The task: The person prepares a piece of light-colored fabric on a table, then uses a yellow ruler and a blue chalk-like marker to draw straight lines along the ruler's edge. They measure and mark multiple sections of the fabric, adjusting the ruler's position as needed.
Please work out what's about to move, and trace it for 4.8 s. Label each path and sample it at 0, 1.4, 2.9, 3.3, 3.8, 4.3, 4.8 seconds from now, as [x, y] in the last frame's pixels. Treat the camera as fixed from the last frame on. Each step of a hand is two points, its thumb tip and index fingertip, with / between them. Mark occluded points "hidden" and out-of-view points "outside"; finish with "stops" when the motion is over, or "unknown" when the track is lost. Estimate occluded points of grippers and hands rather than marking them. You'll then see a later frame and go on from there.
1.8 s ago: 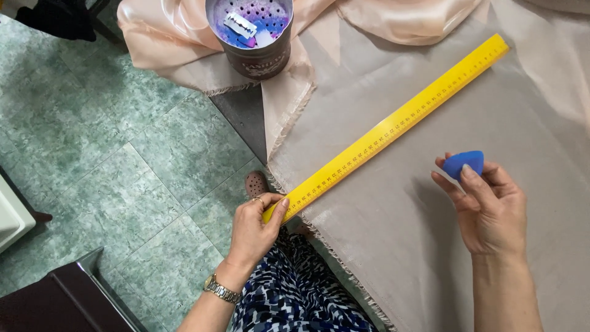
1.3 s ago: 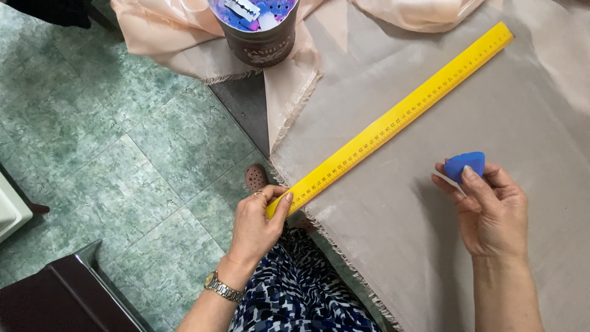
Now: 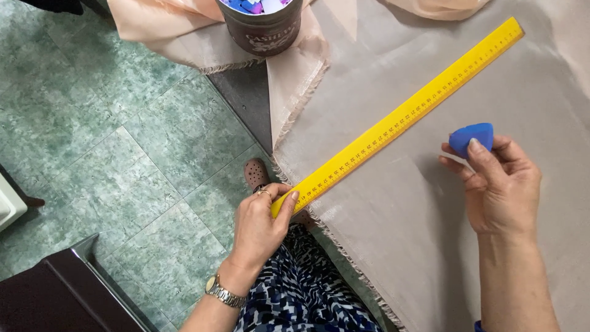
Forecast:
yellow ruler: [397, 121] [426, 94] [414, 104] [418, 101] [415, 102] [412, 101] [417, 124]
blue tailor's chalk: [471, 138] [421, 119] [522, 15] [519, 15] [521, 18] [573, 139] [571, 257]
left hand: [296, 194]/[294, 197] [373, 134]/[385, 121] [475, 37]/[489, 33] [480, 32]/[497, 31] [481, 35]/[493, 35] [475, 47]/[504, 28] [389, 107]/[395, 69]
right hand: [471, 144]/[481, 143] [419, 121]/[418, 105] [523, 19]/[528, 8] [520, 17]/[522, 8] [522, 20]/[520, 13] [576, 144]/[578, 139] [575, 261]/[574, 264]

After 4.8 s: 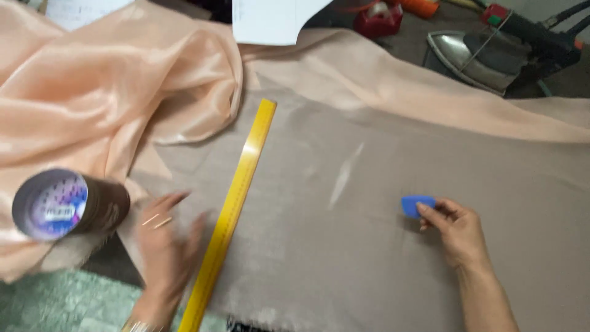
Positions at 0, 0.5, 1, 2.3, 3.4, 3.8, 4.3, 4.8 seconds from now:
yellow ruler: [231, 208] [236, 205] [232, 201] [381, 142] [468, 269] [462, 261] [469, 253] [465, 251]
blue tailor's chalk: [418, 206] [437, 234] [483, 284] [573, 217] [579, 218] [565, 215] [558, 217] [555, 222]
left hand: [204, 212]/[185, 194] [178, 303]/[189, 312] [189, 287]/[181, 321] [452, 164]/[442, 162] outside outside outside outside
right hand: [420, 207]/[423, 209] [440, 236]/[444, 232] [489, 288]/[487, 282] [579, 219]/[574, 214] [581, 219]/outside [566, 215]/[578, 215] [560, 216]/[570, 217] [554, 221]/[564, 222]

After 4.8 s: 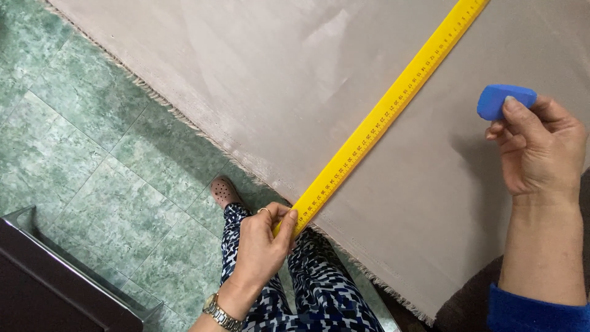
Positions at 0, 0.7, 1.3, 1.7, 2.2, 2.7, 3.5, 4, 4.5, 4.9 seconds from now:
yellow ruler: [386, 110] [386, 112] [386, 116] [392, 115] [389, 117] [389, 118] [393, 114] [388, 137] [406, 113] [412, 110]
blue tailor's chalk: [505, 101] [434, 119] [428, 118] [435, 115] [432, 117] [428, 118] [422, 121] [407, 143] [408, 141] [507, 17]
left hand: [297, 215]/[299, 224] [298, 210]/[299, 223] [294, 217]/[296, 227] [298, 216]/[299, 223] [297, 215]/[298, 218] [297, 215]/[298, 218] [296, 217]/[294, 220] [397, 125]/[404, 114] [427, 87]/[463, 44] [435, 64]/[470, 37]
right hand: [505, 101]/[516, 103] [433, 121]/[438, 117] [426, 118]/[433, 121] [435, 113]/[442, 117] [430, 116]/[442, 119] [426, 118]/[437, 121] [421, 122]/[432, 124] [403, 142]/[402, 134] [407, 145]/[403, 136] [505, 21]/[510, 13]

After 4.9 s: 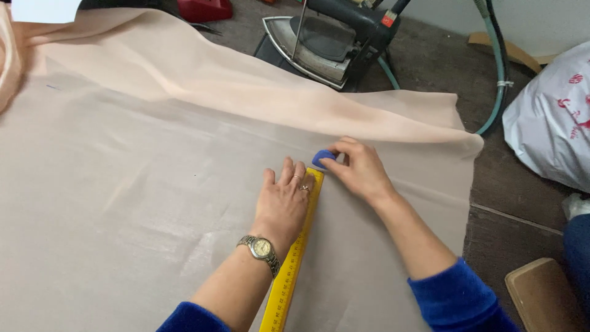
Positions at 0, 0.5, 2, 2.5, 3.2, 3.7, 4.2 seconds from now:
yellow ruler: [292, 259] [292, 257] hidden hidden outside [30, 279] [123, 229]
blue tailor's chalk: [324, 159] [316, 161] [386, 238] [370, 256] outside outside [252, 262]
right hand: [324, 162]/[325, 155] [318, 163]/[316, 157] [386, 240]/[389, 236] [372, 256]/[375, 253] outside outside [248, 263]/[249, 261]

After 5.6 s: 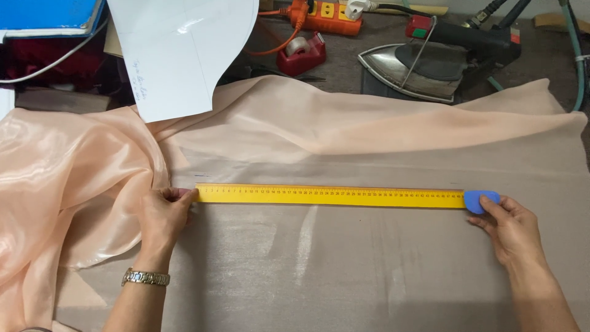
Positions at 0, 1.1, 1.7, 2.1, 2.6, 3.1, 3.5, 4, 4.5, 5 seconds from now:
yellow ruler: [332, 196] [329, 194] [320, 194] [315, 191] [312, 191] [311, 190] [313, 190] [314, 193] [323, 193] [327, 190]
blue tailor's chalk: [480, 201] [478, 203] [475, 204] [475, 199] [472, 198] [472, 197] [467, 201] [449, 209] [448, 209] [454, 202]
left hand: [196, 191]/[196, 199] [193, 187]/[192, 195] [190, 186]/[187, 194] [189, 185]/[185, 192] [186, 183]/[183, 193] [184, 183]/[179, 192] [187, 184]/[183, 195] [186, 187]/[181, 196] [210, 206]/[210, 198] [260, 229]/[253, 188]
right hand: [481, 198]/[486, 203] [479, 198]/[483, 202] [477, 201]/[480, 203] [477, 195]/[476, 199] [474, 194]/[474, 197] [475, 194]/[473, 197] [466, 198]/[465, 198] [450, 208]/[453, 214] [449, 206]/[452, 211] [456, 199]/[461, 205]

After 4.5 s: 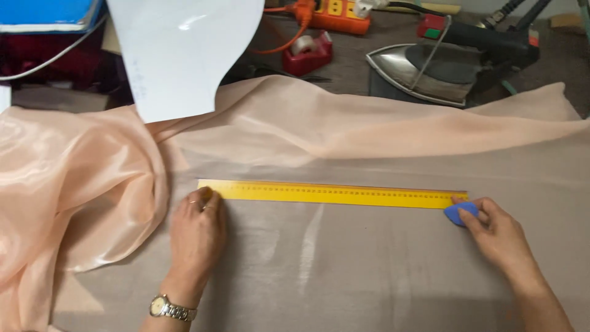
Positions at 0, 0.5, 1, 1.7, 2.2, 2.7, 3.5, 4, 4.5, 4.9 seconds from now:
yellow ruler: [332, 195] [336, 192] [333, 192] [332, 191] [328, 190] [324, 192] [326, 192] [327, 194] [325, 195] [316, 194]
blue tailor's chalk: [460, 214] [467, 207] [228, 161] [206, 166] [302, 171] [450, 164] [339, 176] [368, 179] [493, 188] [533, 229]
left hand: [217, 206]/[217, 198] [267, 230]/[261, 188] [271, 230]/[264, 192] [272, 228]/[260, 198] [267, 227]/[270, 186] [269, 230]/[268, 188] [388, 224]/[370, 208] [395, 226]/[375, 210] [399, 253]/[404, 201] [354, 231]/[356, 208]
right hand: [462, 211]/[464, 215] [469, 203]/[474, 210] [227, 165]/[225, 158] [210, 168]/[208, 164] [306, 173]/[301, 167] [453, 170]/[451, 165] [342, 179]/[337, 173] [373, 181]/[368, 176] [498, 191]/[489, 184] [537, 234]/[538, 229]

